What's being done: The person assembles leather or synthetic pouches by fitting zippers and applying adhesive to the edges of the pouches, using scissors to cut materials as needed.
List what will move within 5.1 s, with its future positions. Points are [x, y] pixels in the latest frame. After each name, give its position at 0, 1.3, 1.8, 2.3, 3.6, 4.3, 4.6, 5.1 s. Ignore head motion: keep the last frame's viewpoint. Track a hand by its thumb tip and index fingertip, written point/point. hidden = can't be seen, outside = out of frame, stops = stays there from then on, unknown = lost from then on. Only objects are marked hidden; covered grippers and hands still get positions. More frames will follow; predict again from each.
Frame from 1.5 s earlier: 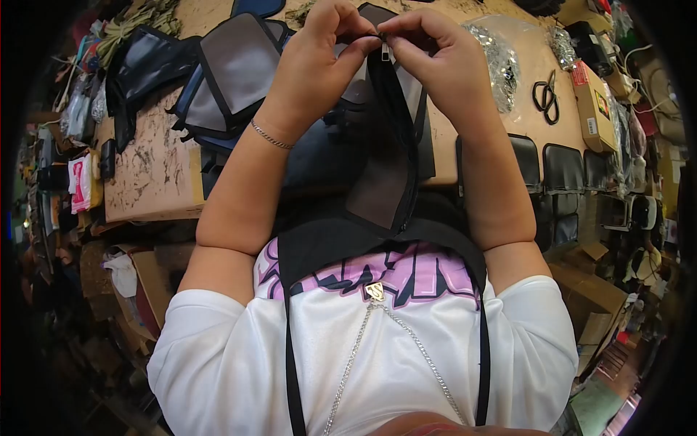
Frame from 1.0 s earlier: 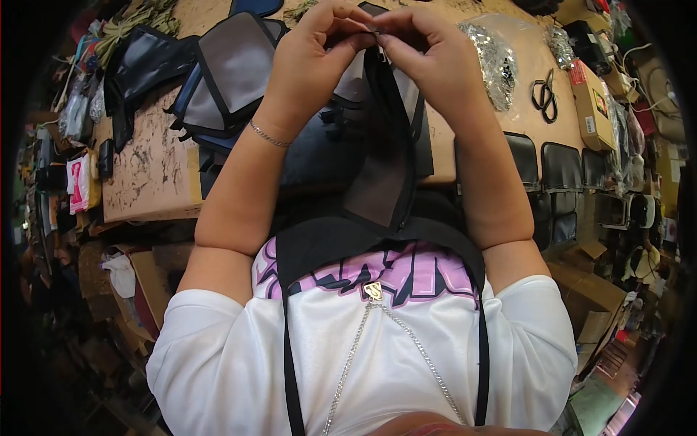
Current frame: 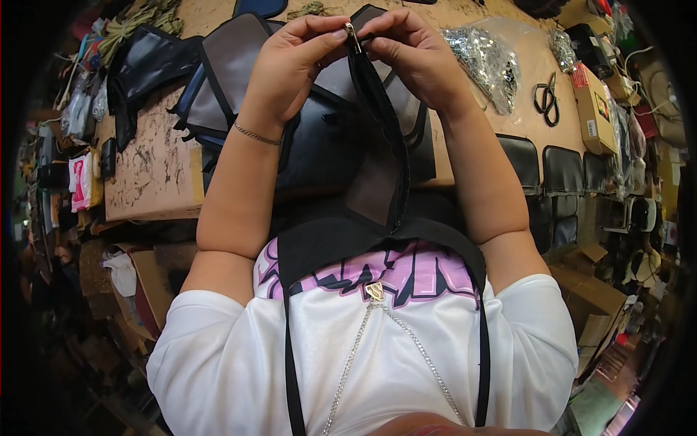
gray zip pouch with black trim: [380, 142] [377, 133] [374, 132] [379, 133] [383, 130] [384, 127] [391, 124] [392, 120]
metal zipper slider: [353, 36] [364, 37] [368, 33] [369, 35] [377, 34] [374, 52] [369, 52] [369, 43]
left hand: [335, 34]/[345, 19] [344, 43]/[351, 29] [359, 37]/[362, 23] [361, 38]/[346, 31] [361, 33]/[343, 33] [376, 37]/[376, 32] [368, 33]/[373, 25] [354, 12]/[372, 16]
right hand: [373, 43]/[373, 35] [370, 44]/[381, 27] [374, 44]/[388, 29] [378, 40]/[376, 20] [383, 39]/[377, 25] [382, 40]/[382, 26] [372, 48]/[365, 35] [387, 60]/[397, 32]

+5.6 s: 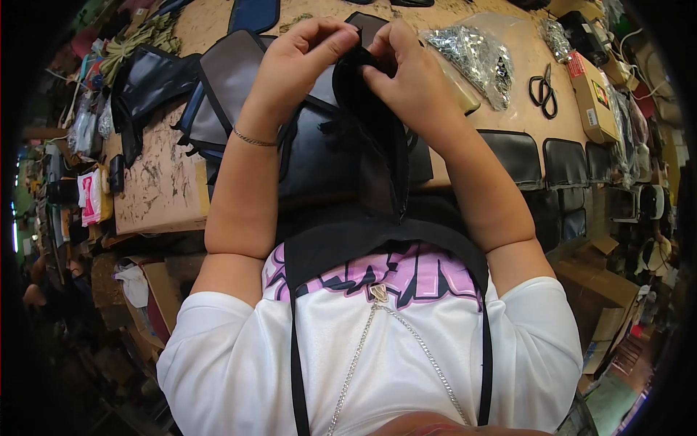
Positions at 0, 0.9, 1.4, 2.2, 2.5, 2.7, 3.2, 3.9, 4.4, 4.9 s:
gray zip pouch with black trim: [379, 131] [208, 72] [199, 102] [211, 105] stops
gray zip pouch with black trim: [323, 87] [323, 87] [347, 82] [356, 144] [352, 132] [343, 131] [349, 135] [335, 122] [346, 131] [334, 133]
left hand: [339, 30]/[353, 36] [104, 94]/[109, 95] [248, 87]/[240, 75] [360, 49]/[358, 39] [339, 39]/[340, 35] [327, 40]/[329, 34] [337, 33]/[335, 32] [286, 27]/[292, 28] [320, 32]/[327, 33] [328, 44]/[319, 35]
right hand: [367, 72]/[381, 48] [410, 4]/outside [333, 59]/[319, 56] [360, 106]/[352, 98] [349, 46]/[347, 25] [347, 38]/[344, 34] [338, 46]/[343, 17] [357, 179]/[334, 91] [489, 83]/[494, 80] [517, 51]/[513, 50]

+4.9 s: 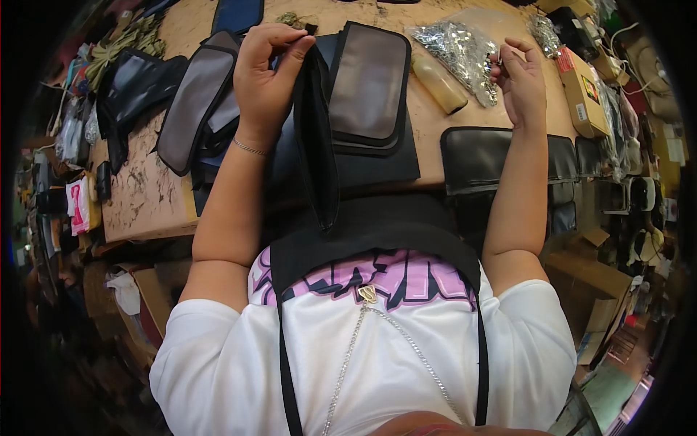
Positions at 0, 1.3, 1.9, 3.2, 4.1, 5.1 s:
metal zipper slider: [498, 60] [332, 56] [343, 34] [328, 31] [309, 38] [310, 46]
left hand: [310, 43]/[300, 34] [318, 36]/[307, 16] [322, 38]/[313, 10] [311, 33]/[318, 19] [299, 41]/[302, 25] [301, 49]/[304, 39]
right hand: [505, 47]/[502, 46] [357, 66]/[345, 61] [353, 31]/[346, 28] [333, 38]/[324, 32] [320, 47]/[316, 36] [323, 49]/[333, 36]

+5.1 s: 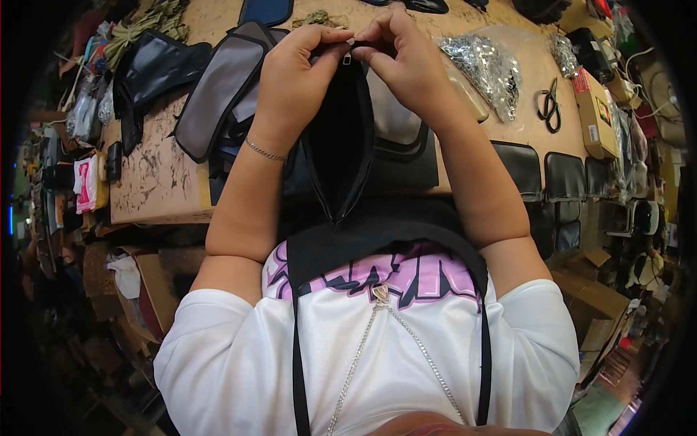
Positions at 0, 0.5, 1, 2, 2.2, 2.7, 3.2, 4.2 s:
metal zipper slider: [350, 47] [354, 45] [345, 43] [347, 58] [348, 63] [348, 68] [344, 55] hidden
left hand: [341, 49]/[344, 38] [343, 50]/[336, 42] [344, 46]/[318, 56] [335, 51]/[314, 58] [336, 54]/[307, 65] [335, 54]/[319, 60] [333, 57]/[319, 60] [324, 55]/[343, 45]
right hand: [361, 51]/[373, 40] [362, 50]/[356, 32] [361, 50]/[357, 39] [352, 50]/[350, 34] [359, 50]/[344, 38] [361, 58]/[344, 47] [351, 65]/[358, 43] [342, 68]/[339, 55]

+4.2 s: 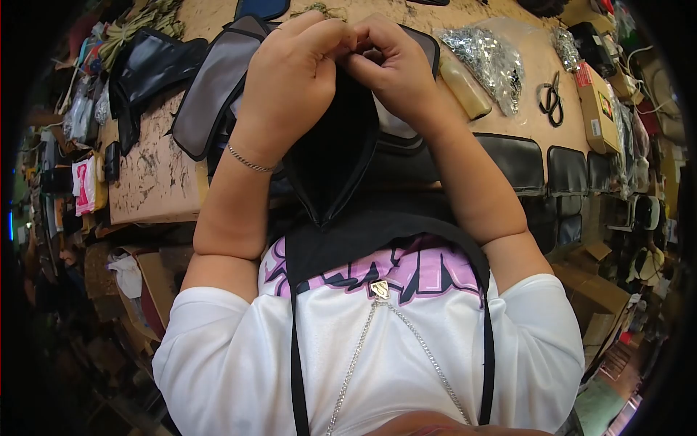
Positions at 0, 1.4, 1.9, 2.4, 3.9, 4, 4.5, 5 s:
gray zip pouch with black trim: [332, 136] [326, 129] [351, 119] [303, 95] [362, 182] [361, 183] [362, 184] [363, 191]
black scissors: [551, 99] [551, 99] [551, 99] [551, 99] [473, 180] [472, 180] [478, 162] [505, 109]
left hand: [324, 48]/[344, 38] [337, 44]/[332, 43] [337, 20]/[336, 29] outside/[312, 1] [445, 132]/[435, 140] [443, 132]/[434, 140] [445, 130]/[434, 135] [436, 143]/[431, 143]
right hand: [343, 61]/[339, 47] [348, 77]/[350, 53] [360, 48]/[360, 41] [362, 165]/[350, 156] [484, 217]/[472, 187] [478, 214]/[471, 185] [474, 195]/[480, 179] [453, 146]/[464, 127]

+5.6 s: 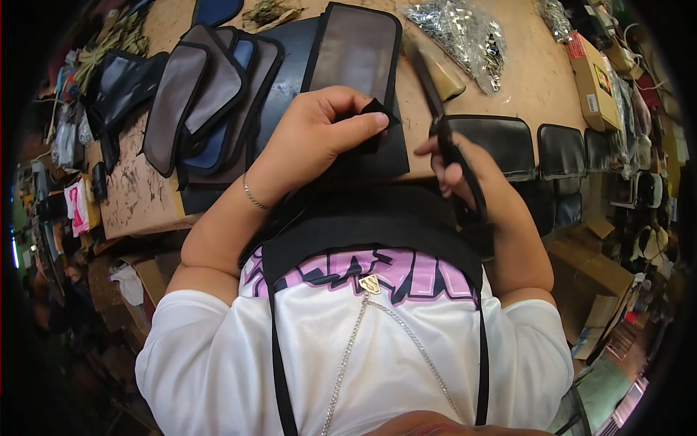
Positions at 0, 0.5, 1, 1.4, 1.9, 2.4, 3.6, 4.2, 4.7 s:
gray zip pouch with black trim: [321, 185] [320, 187] [320, 188] [323, 184] [150, 101] [186, 82] stops
gray zip pouch with black trim: [355, 57] [355, 57] [355, 57] [355, 57] [355, 57] [355, 57] [342, 109] [326, 116] [307, 116]
black scissors: [444, 131] [434, 160] [440, 163] [471, 140] [547, 62] hidden [534, 69] stops
left hand: [381, 122]/[379, 129] [379, 119]/[378, 122] [385, 126]/[384, 129] [382, 131]/[383, 127] [93, 90]/[95, 77] [111, 141]/[124, 118] [339, 48]/[340, 31] [310, 23]/[309, 15] [288, 23]/[292, 19]
right hand: [437, 174]/[424, 160] [434, 211]/[436, 172] [440, 202]/[453, 191] [461, 175]/[464, 168] [545, 69]/[562, 67] [513, 40]/[510, 31] [339, 112]/[369, 125] [347, 110]/[361, 108] [302, 18]/[315, 19]

